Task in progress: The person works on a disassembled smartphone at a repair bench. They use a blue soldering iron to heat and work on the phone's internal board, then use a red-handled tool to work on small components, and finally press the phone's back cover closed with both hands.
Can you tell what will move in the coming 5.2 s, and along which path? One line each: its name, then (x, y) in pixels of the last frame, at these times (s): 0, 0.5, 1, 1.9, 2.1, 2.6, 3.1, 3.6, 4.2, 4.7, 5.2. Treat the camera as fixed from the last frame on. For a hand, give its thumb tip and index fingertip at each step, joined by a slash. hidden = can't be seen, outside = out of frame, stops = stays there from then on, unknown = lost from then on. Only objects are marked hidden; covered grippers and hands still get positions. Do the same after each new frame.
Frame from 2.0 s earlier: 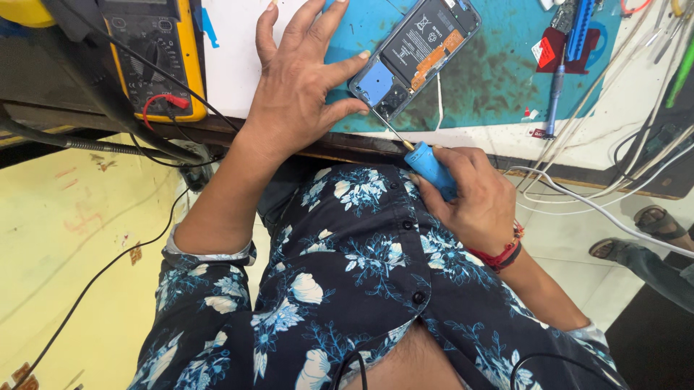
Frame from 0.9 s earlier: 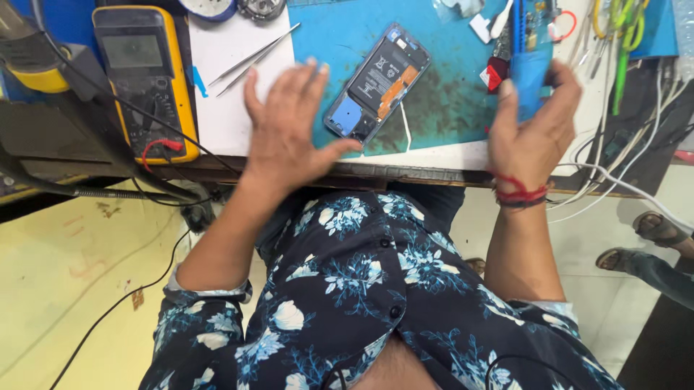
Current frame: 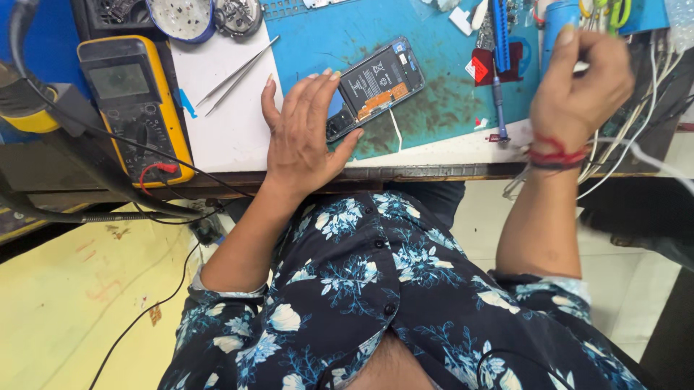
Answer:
opened smartphone: (371, 87) (364, 87) (357, 85) (357, 85) (357, 85) (357, 85) (344, 68) (343, 63) (344, 66) stops
metal tweezers: (239, 74) (239, 74) (237, 76) (391, 128) (407, 123) (436, 97) (354, 73) (346, 62) (378, 50) (428, 11) (456, 65)
left hand: (358, 134)/(332, 78) (348, 132)/(325, 80) (227, 93)/(220, 79) (343, 155)/(348, 139) (320, 146)/(330, 132) (337, 144)/(328, 141) (366, 154)/(338, 98) (362, 148)/(336, 90) (361, 148)/(338, 88) (364, 151)/(334, 85) (368, 150)/(338, 87)

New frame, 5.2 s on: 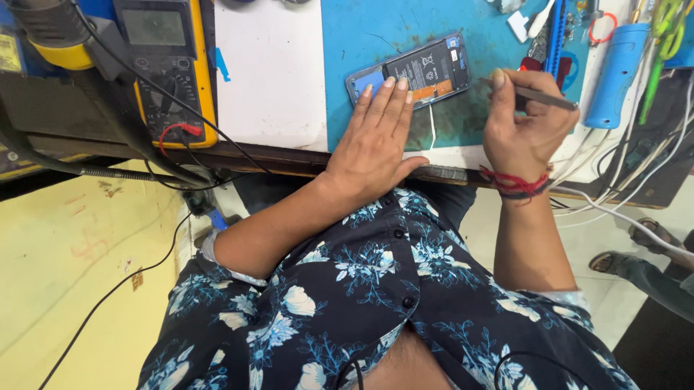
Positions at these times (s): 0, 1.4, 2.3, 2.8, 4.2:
opened smartphone: (409, 78) (411, 65) (409, 66) (414, 66) (427, 72)
metal tweezers: (529, 93) (416, 84) (421, 88) (423, 58) hidden
left hand: (425, 163)/(407, 96) (401, 153)/(366, 42) (384, 120)/(317, 27) (390, 121)/(323, 26) (360, 96)/(359, 100)
right hand: (497, 72)/(500, 75) (383, 86)/(381, 83) (388, 92)/(390, 93) (393, 50)/(397, 49) outside

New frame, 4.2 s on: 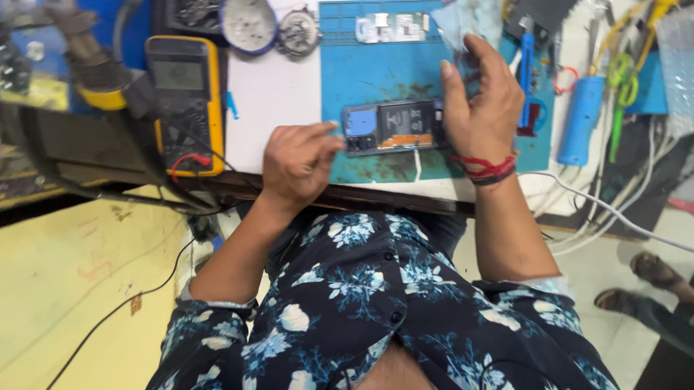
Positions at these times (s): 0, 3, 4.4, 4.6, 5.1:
opened smartphone: (395, 127) (395, 127) (395, 119) (396, 119) (389, 112)
red precision screwdriver: hidden (500, 87) (464, 80) stops
left hand: (338, 142)/(339, 144) (431, 68)/(433, 8) (401, 151)/(395, 82) (401, 149)/(396, 87) (417, 149)/(416, 122)
right hand: (452, 62)/(470, 37) (488, 87)/(556, 70) (478, 80)/(490, 51) (476, 82)/(488, 56) (477, 82)/(482, 57)

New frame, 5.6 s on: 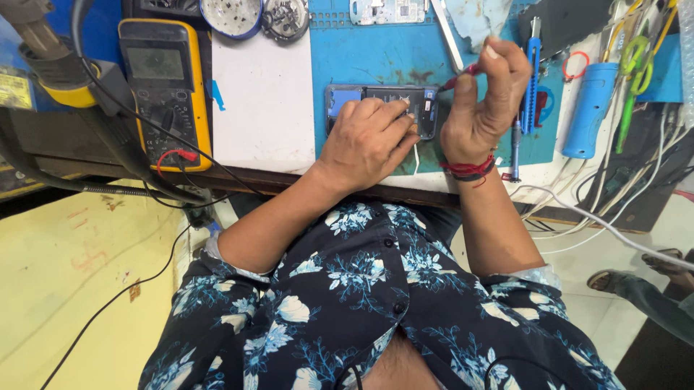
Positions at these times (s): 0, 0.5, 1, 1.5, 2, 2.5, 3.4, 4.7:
opened smartphone: (383, 108) (383, 110) (381, 112) (379, 112) (381, 113) (385, 113) (382, 113) (383, 123)
red precision screwdriver: (461, 76) (472, 80) (465, 88) (436, 95) (440, 88) (449, 80) (448, 84) (479, 113)
left hand: (413, 141)/(410, 119) (411, 138)/(407, 121) (403, 137)/(399, 131) (406, 136)/(396, 133) (395, 132)/(406, 114) (410, 133)/(396, 132) (399, 137)/(408, 118) (408, 151)/(405, 140)
right hand: (474, 74)/(485, 51) (484, 82)/(514, 58) (479, 91)/(516, 67) (426, 94)/(430, 85) (459, 77)/(461, 53) (453, 80)/(465, 58) (452, 82)/(462, 59) (490, 112)/(532, 90)

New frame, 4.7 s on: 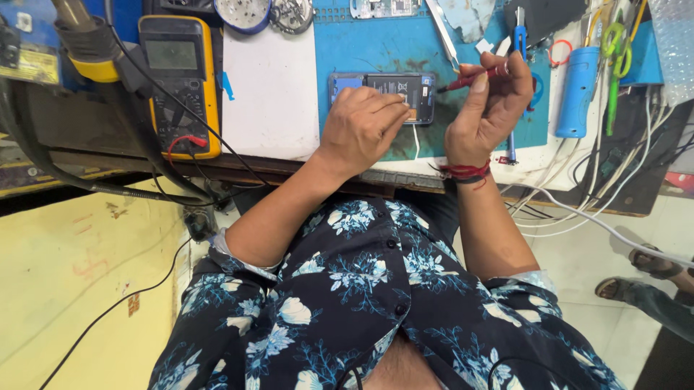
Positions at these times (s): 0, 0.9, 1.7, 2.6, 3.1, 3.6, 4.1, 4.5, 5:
red precision screwdriver: (473, 78) (455, 82) (457, 78) (455, 64) (450, 73) (478, 85) (451, 97) (452, 81) (448, 83)
left hand: (409, 118)/(406, 109) (430, 86)/(426, 79) (362, 32)/(361, 22) (419, 119)/(419, 98) (418, 118)/(419, 97) (418, 115)/(416, 105) stops
right hand: (483, 77)/(519, 50) (454, 80)/(473, 66) (467, 79)/(482, 57) (457, 66)/(466, 42) (467, 69)/(483, 38) (485, 91)/(521, 67) (445, 96)/(460, 88) (458, 79)/(468, 56) (462, 82)/(469, 60)

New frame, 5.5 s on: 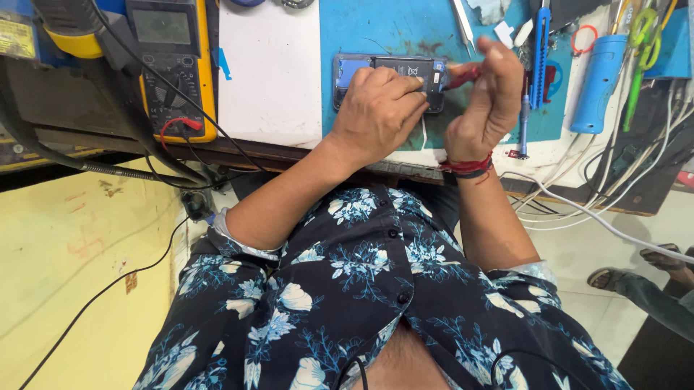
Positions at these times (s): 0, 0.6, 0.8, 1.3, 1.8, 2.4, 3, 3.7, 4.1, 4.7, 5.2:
opened smartphone: (390, 81) (392, 83) (392, 83) (392, 84) (392, 87) (393, 86) (393, 85) (392, 84) (393, 83) (396, 84) (397, 97)
red precision screwdriver: (464, 75) (487, 92) (477, 101) (460, 105) (462, 100) (471, 94) (473, 86) (483, 94) (478, 95) (450, 104) hidden
left hand: (424, 109)/(421, 97) (428, 111)/(427, 97) (425, 111)/(420, 102) (424, 112)/(419, 104) (382, 43)/(388, 27) (426, 120)/(432, 85) (429, 116)/(427, 64) (428, 118)/(430, 97) (425, 111)/(424, 99) (425, 113)/(429, 102) (429, 128)/(435, 114)
right hand: (479, 71)/(490, 46) (502, 97)/(535, 75) (491, 105)/(522, 85) (470, 105)/(479, 90) (475, 100)/(481, 81) (469, 99)/(482, 76) (472, 96)/(485, 76) (497, 98)/(540, 79) (484, 99)/(519, 78) (446, 104)/(459, 92) (453, 113)/(460, 101)

